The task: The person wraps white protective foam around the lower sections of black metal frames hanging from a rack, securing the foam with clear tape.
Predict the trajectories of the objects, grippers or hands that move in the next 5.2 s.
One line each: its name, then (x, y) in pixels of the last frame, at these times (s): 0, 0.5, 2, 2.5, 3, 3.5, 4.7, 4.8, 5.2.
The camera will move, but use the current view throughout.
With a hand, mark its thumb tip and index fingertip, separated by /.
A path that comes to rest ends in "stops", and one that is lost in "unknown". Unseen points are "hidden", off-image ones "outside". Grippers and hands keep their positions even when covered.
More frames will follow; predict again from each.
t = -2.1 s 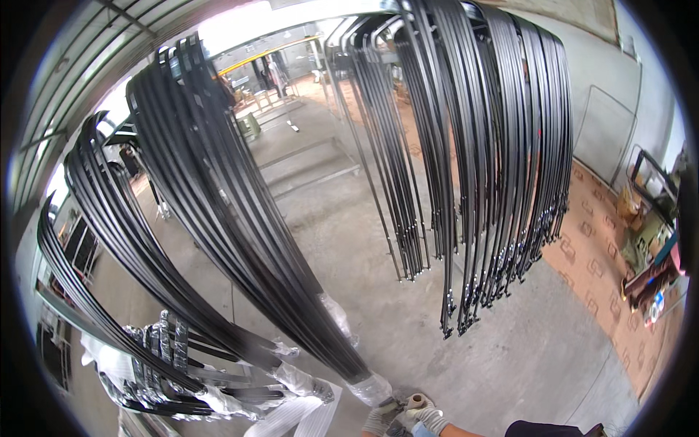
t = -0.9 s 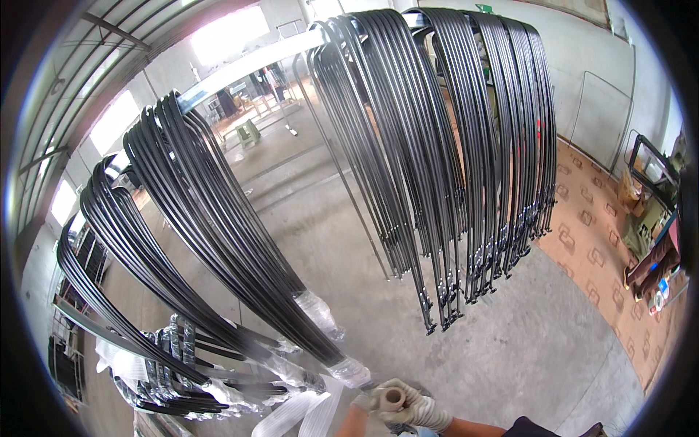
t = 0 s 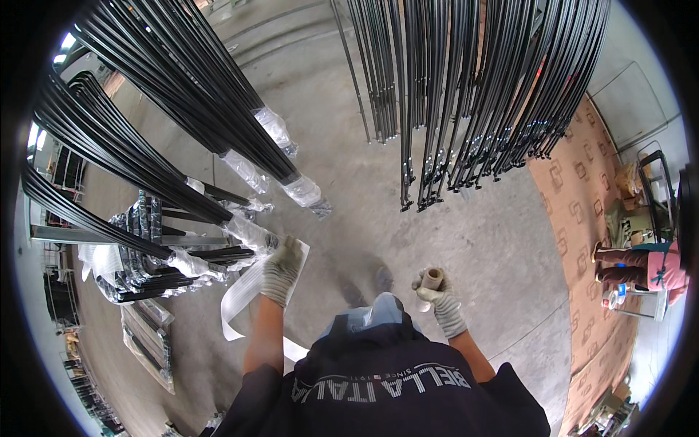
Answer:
roll of clear tape: (433, 281) (439, 291) outside (425, 283) (369, 186) (270, 279) (283, 320) (279, 330) (165, 309)
white foam strip: (241, 291) (241, 291) (241, 291) (241, 291) (241, 291) (241, 291) (234, 283) (225, 300) (171, 321)
left hand: (283, 249)/(288, 238) (349, 253)/(350, 244) (357, 278)/(363, 264) (354, 285)/(361, 272) (364, 240)/(366, 220) (287, 275)/(275, 270) (280, 314)/(287, 315) (275, 323)/(283, 325) (173, 303)/(170, 300)
right hand: (420, 291)/(425, 274) (426, 299)/(434, 282) outside (434, 279)/(416, 256) (359, 198)/(361, 160) (267, 286)/(270, 280) (297, 250)/(296, 249) (283, 280)/(284, 281) (214, 314)/(215, 309)

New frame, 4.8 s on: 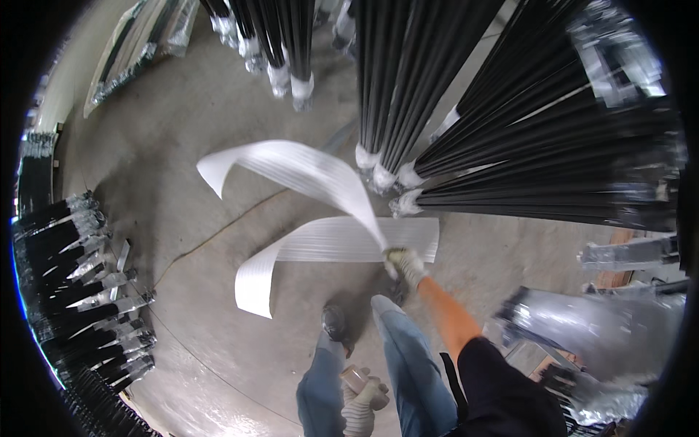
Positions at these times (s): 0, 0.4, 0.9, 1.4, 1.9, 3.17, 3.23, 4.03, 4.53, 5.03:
roll of clear tape: (357, 381) hidden hidden (608, 14) hidden hidden hidden hidden hidden hidden
white foam strip: (300, 169) hidden hidden hidden hidden hidden hidden hidden outside outside

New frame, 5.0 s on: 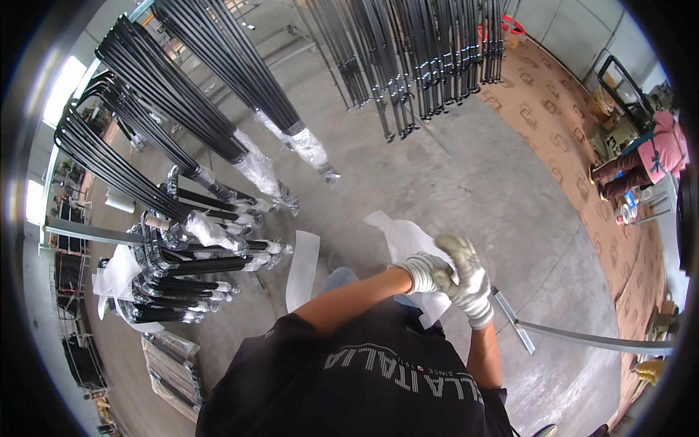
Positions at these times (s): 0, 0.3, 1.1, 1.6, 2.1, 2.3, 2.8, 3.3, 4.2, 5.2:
white foam strip: (413, 249) (435, 269) (388, 211) (412, 190) (355, 91) (315, 103) (322, 126) (332, 111) (396, 158) (401, 159)
small bunch of black metal frames: hidden hidden hidden hidden hidden hidden hidden hidden (345, 49) (302, 63)
left hand: (448, 283)/(445, 281) (450, 276)/(451, 264) (320, 214)/(320, 205) (374, 171)/(377, 169) (352, 156)/(347, 146) (337, 152)/(342, 149) (318, 145)/(306, 131) (316, 135)/(314, 133) (379, 141)/(374, 136) (383, 140)/(385, 137)
right hand: (444, 267)/(450, 245) (458, 278)/(456, 270) (477, 203)/(477, 201) (377, 181)/(373, 163) (372, 110)/(369, 112) (343, 109)/(340, 114) (351, 130)/(350, 133) (362, 126)/(359, 124) (413, 136)/(414, 136) (404, 142)/(402, 144)

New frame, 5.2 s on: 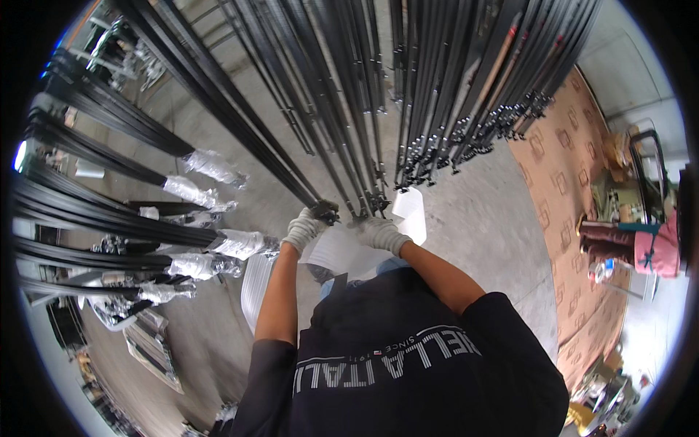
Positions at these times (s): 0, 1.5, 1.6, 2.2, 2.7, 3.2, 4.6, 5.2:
roll of clear tape: hidden (112, 255) (118, 281) (142, 326) (118, 74) hidden hidden hidden
white foam strip: (347, 249) (177, 352) (168, 354) (194, 346) (247, 322) (256, 246) (355, 238) (369, 255)
small bunch of black metal frames: (224, 109) hidden hidden hidden hidden hidden (233, 63) (233, 63)
left hand: (333, 214)/(337, 208) (179, 367)/(178, 366) (169, 362)/(164, 358) (185, 341)/(175, 323) (242, 301)/(227, 263) (224, 231)/(211, 181) (341, 214)/(345, 193) (352, 246)/(352, 240)
right hand: (355, 233)/(355, 225) (116, 265)/(113, 261) (111, 280)/(113, 278) (137, 334)/(127, 315) (59, 240)/(49, 145) unknown

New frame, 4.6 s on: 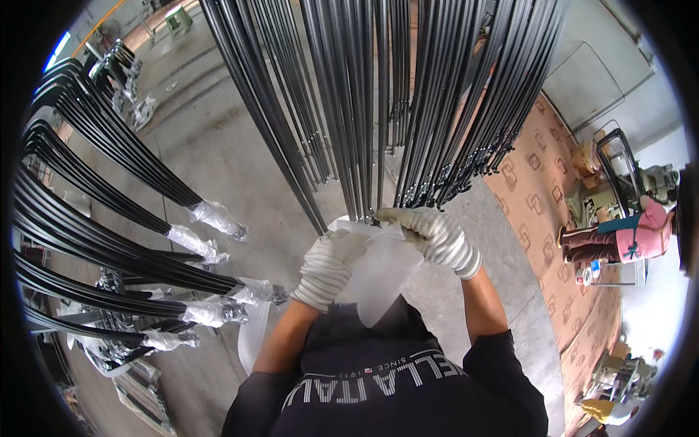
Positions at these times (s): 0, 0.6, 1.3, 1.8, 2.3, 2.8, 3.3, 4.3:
white foam strip: (377, 268) (380, 287) (354, 286) (348, 286) (349, 286) (344, 272) (342, 278) (359, 280)
small bunch of black metal frames: (268, 120) (268, 120) (249, 157) (240, 164) (246, 164) (236, 166) (242, 170) (252, 175)
left hand: (361, 250)/(364, 232) (362, 282)/(361, 277) (335, 248)/(337, 228) (333, 252)/(334, 239) (333, 260)/(338, 249) (315, 259)/(318, 250) (315, 258)/(317, 250) (340, 246)/(343, 242)
right hand: (407, 228)/(389, 213) (383, 270)/(380, 257) (350, 259)/(351, 250) (348, 250)/(345, 241) (341, 250)/(342, 248) (332, 246)/(330, 244) (329, 243)/(330, 240) (344, 267)/(342, 261)

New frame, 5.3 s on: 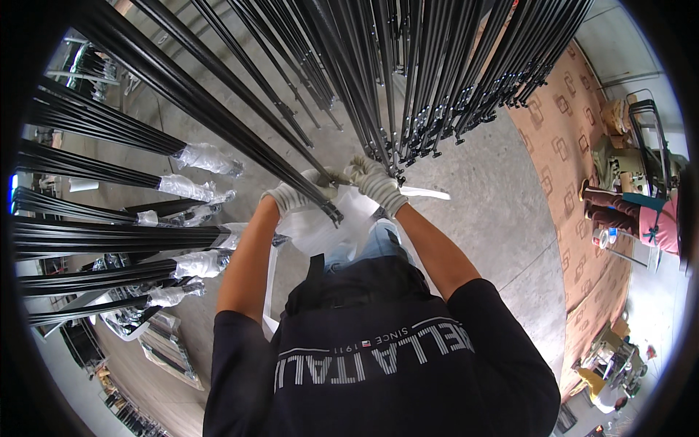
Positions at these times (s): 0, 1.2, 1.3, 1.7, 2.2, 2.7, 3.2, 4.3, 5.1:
white foam strip: (341, 221) (331, 215) (330, 214) (330, 218) (325, 216) (346, 210) (358, 216) (360, 217) (339, 219)
small bunch of black metal frames: (213, 118) (221, 104) (217, 103) (211, 90) (200, 73) (186, 82) (181, 87) (159, 104) (130, 133)
left hand: (332, 196)/(340, 185) (285, 202)/(291, 196) (283, 200)/(287, 196) (291, 192)/(285, 181) (317, 182)/(317, 178) (315, 183)/(315, 174) (347, 197)/(354, 184) (351, 190)/(349, 187) (331, 163)/(332, 163)
right hand: (347, 173)/(347, 170) (335, 162)/(337, 157) (337, 166)/(336, 161) (323, 191)/(322, 186) (330, 181)/(334, 174) (371, 209)/(370, 204) (368, 210)/(364, 197) (352, 188)/(354, 184) (343, 197)/(344, 191)

